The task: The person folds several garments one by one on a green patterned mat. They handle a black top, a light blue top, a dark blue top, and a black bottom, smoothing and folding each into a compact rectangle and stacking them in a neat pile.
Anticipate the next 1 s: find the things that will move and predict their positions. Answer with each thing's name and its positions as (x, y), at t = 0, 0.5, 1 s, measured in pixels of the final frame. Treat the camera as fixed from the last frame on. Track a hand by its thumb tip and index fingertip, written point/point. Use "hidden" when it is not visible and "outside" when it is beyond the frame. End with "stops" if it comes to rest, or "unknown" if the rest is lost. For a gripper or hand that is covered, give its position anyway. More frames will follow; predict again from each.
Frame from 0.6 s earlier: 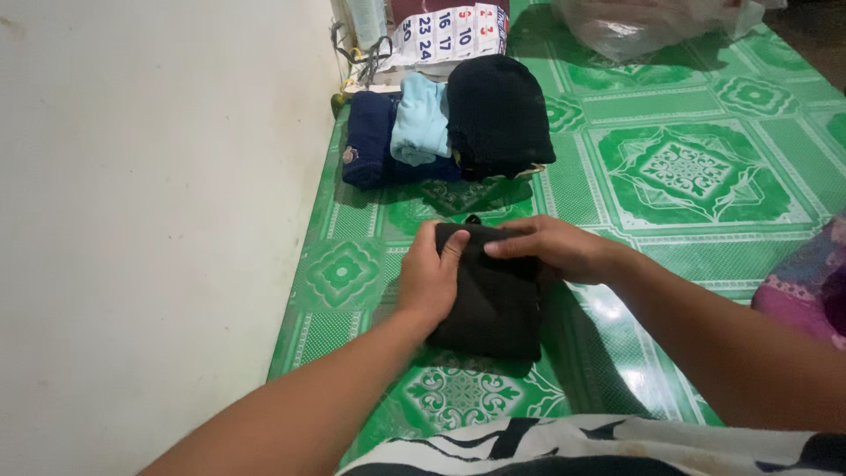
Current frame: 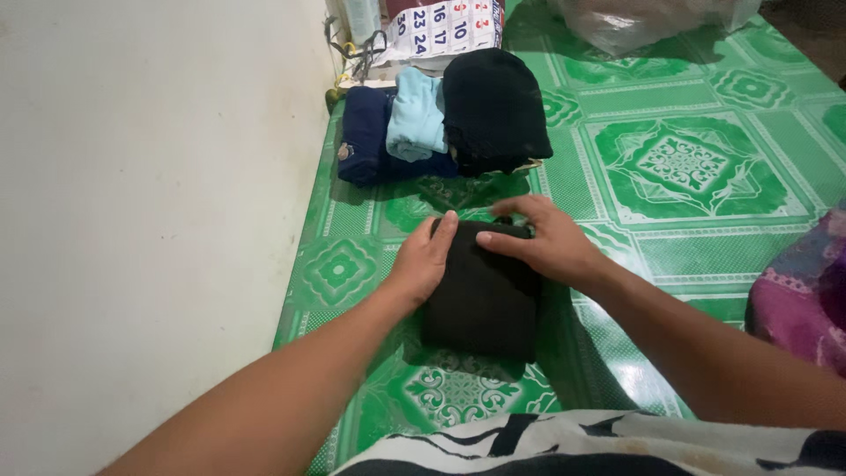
folded black garment: (481, 291) (478, 275) (492, 271)
left hand: (453, 212)/(457, 231) (446, 209)/(420, 219) (456, 233)/(440, 247)
right hand: (488, 240)/(499, 222) (490, 255)/(492, 256) (504, 247)/(519, 248)

